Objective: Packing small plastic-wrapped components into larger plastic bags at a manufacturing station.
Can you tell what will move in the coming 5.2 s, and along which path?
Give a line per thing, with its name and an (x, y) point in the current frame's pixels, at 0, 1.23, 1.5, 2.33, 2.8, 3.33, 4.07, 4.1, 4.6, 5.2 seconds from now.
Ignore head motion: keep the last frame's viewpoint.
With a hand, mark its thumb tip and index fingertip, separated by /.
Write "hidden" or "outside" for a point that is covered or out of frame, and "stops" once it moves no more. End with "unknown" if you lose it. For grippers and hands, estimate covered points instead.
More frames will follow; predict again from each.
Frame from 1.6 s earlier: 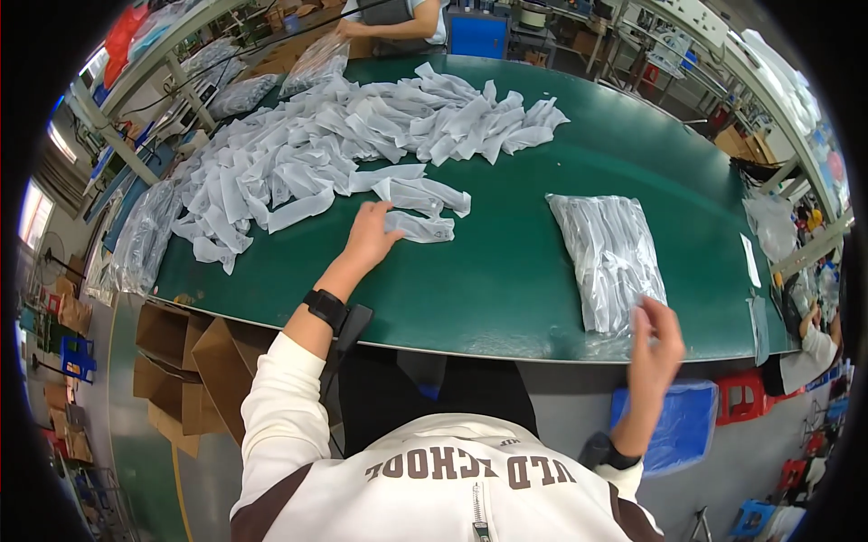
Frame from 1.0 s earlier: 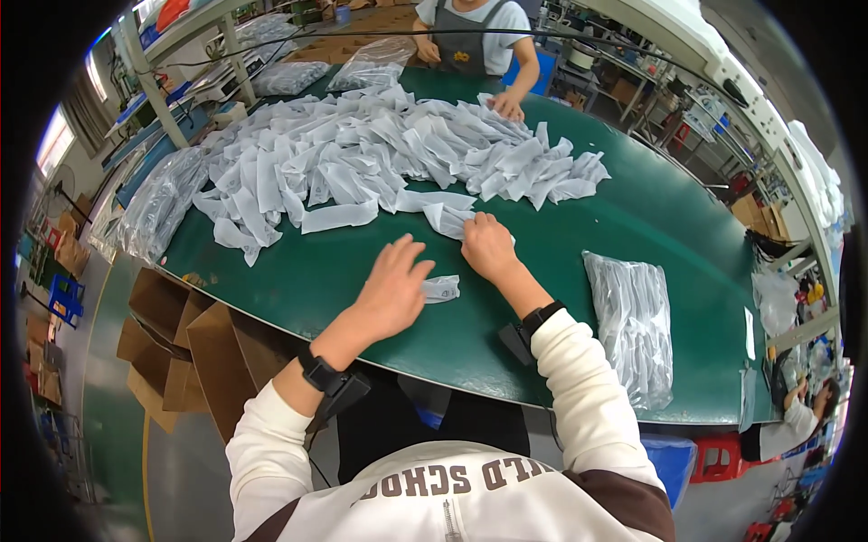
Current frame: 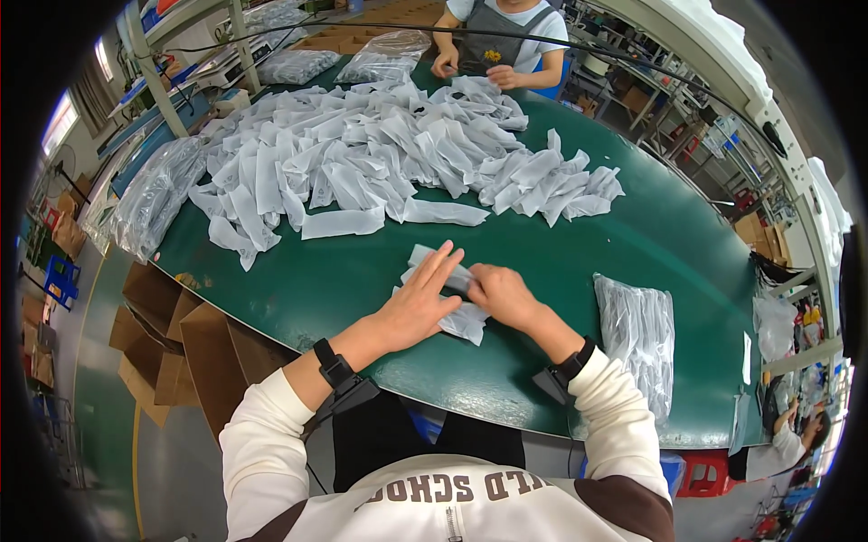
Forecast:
bundle of white wrapped components: hidden (418, 334) (415, 334) (431, 330) (429, 327) (426, 330) (622, 428) (624, 423) (644, 364) hidden
white wrapped component: (343, 222) (332, 228) (344, 229) (427, 277) hidden hidden hidden hidden hidden hidden
left hand: (445, 317)/(460, 297) (410, 368)/(427, 326) (407, 367)/(425, 325) (417, 360)/(439, 323) (427, 357)/(436, 307) (406, 347)/(439, 297) (629, 413)/(631, 410) (632, 412)/(634, 410) (625, 425)/(634, 423) (634, 349)/(647, 332)
right hand: (474, 288)/(479, 283) (324, 239)/(320, 222) (346, 225)/(341, 220) (451, 288)/(452, 277) (437, 348)/(435, 302) (430, 359)/(441, 307) (607, 464)/(642, 442) (607, 453)/(643, 429) (642, 380)/(675, 374) (645, 364)/(661, 349)

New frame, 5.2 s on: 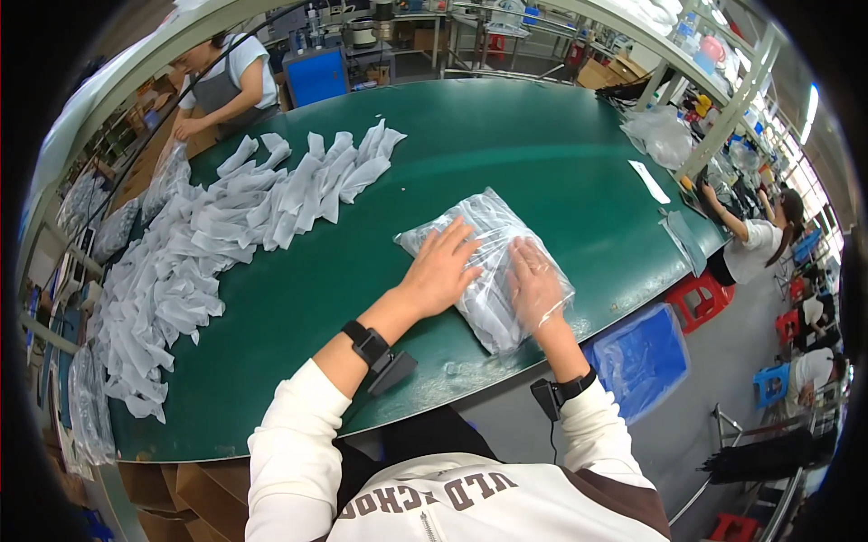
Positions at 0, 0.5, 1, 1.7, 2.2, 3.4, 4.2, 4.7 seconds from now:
white wrapped component: hidden hidden hidden hidden hidden (337, 331) (336, 382) (363, 403)
white wrapped component: hidden hidden hidden hidden hidden (298, 308) (351, 314) (341, 350)
left hand: (481, 271)/(482, 245) (450, 241)/(436, 216) (439, 234)/(424, 214) (399, 214)/(389, 191) (365, 205)/(360, 185) (317, 400)/(299, 367) (334, 404)/(322, 395) (355, 416)/(346, 406)
right hand: (512, 272)/(519, 246) (498, 281)/(506, 254) (470, 271)/(473, 256) (501, 305)/(491, 286) (599, 275)/(593, 278) (320, 293)/(318, 286) (349, 303)/(349, 289) (370, 357)/(369, 336)

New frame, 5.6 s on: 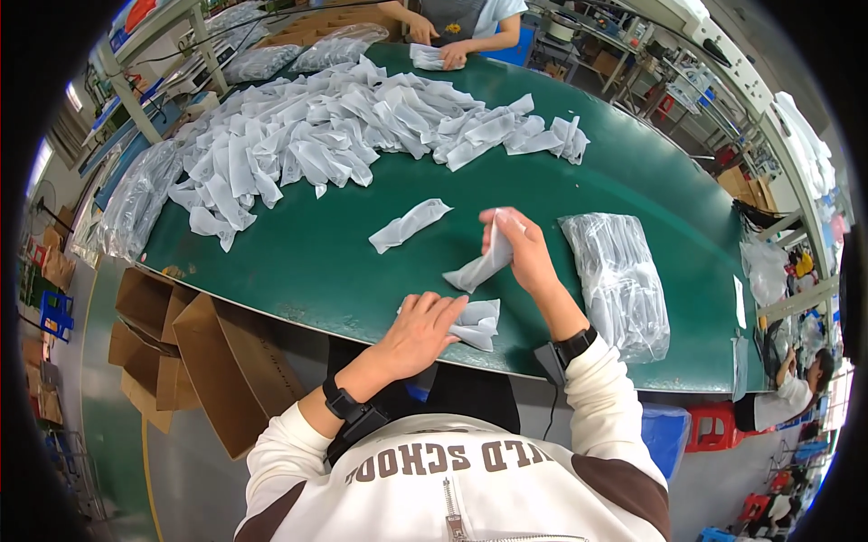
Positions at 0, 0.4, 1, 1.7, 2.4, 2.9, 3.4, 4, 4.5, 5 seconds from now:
bundle of white wrapped components: (462, 322) (465, 326) (452, 317) (455, 316) (457, 311) (461, 314) (457, 305) (448, 302) (444, 312) (512, 352)
white wrapped component: (487, 259) (458, 281) hidden hidden hidden hidden hidden hidden hidden hidden
white wrapped component: (410, 225) (410, 225) (402, 231) (445, 251) hidden hidden hidden hidden hidden hidden
white wrapped component: hidden hidden hidden hidden (466, 153) (449, 241) (456, 273) hidden hidden hidden
left hand: (455, 340)/(463, 315) (455, 345)/(462, 319) (447, 342)/(461, 310) (456, 341)/(458, 296) (459, 343)/(459, 289) (459, 346)/(463, 292) (453, 338)/(460, 282) (420, 328)/(454, 279) (419, 325)/(449, 288) (499, 355)/(524, 316)
right hand: (495, 222)/(485, 221) (450, 243)/(455, 241) (417, 235)/(411, 218) (460, 252)/(464, 236) (467, 167)/(463, 157) (454, 225)/(457, 214) (466, 305)/(466, 266) (445, 339)/(465, 276) (445, 334)/(463, 285) (514, 382)/(525, 335)

